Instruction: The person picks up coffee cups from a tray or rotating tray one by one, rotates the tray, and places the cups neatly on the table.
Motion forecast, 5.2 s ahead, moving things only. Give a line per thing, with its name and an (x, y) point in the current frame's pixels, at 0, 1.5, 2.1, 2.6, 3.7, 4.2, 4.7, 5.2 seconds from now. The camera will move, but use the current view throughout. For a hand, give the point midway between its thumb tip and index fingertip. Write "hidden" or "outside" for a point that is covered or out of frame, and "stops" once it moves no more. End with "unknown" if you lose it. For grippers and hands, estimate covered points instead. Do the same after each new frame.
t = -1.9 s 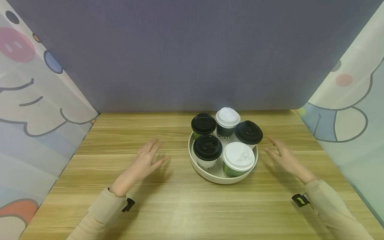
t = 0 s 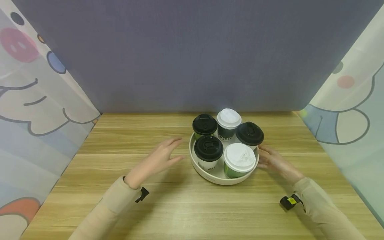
white coffee cup with black lid: (208, 153) (208, 153) (209, 154) (209, 154) (196, 140) (179, 135) (164, 131) (152, 126)
left hand: (183, 149) (218, 151) (220, 153) (220, 156) (203, 140) (186, 132) (170, 126) (156, 120)

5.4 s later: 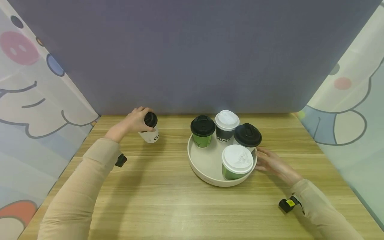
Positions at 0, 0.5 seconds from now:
left hand: (151, 120) (142, 119)

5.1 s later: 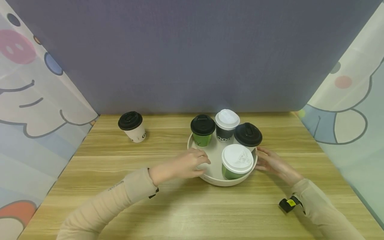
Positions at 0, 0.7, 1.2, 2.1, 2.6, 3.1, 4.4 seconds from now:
left hand: (207, 170) (218, 182) (220, 184) (221, 183) (217, 182) (210, 180) (194, 170)

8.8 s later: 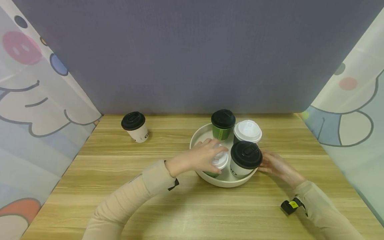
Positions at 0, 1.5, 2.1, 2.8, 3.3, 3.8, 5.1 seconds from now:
green coffee cup with white lid: (214, 160) (200, 139) (184, 129) (174, 125) (170, 124) stops
left hand: (225, 164) (209, 139) (192, 126) (181, 120) (176, 119) (174, 118) (173, 117)

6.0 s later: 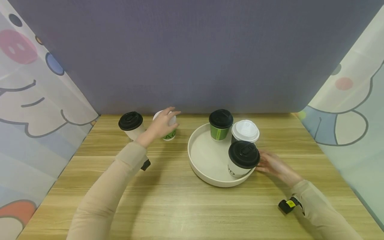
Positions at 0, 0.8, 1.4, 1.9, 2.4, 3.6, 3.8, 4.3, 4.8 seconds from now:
left hand: (178, 118) (202, 148) (211, 167) (215, 176) (214, 181) (213, 183) (213, 183) (208, 181) (201, 176)

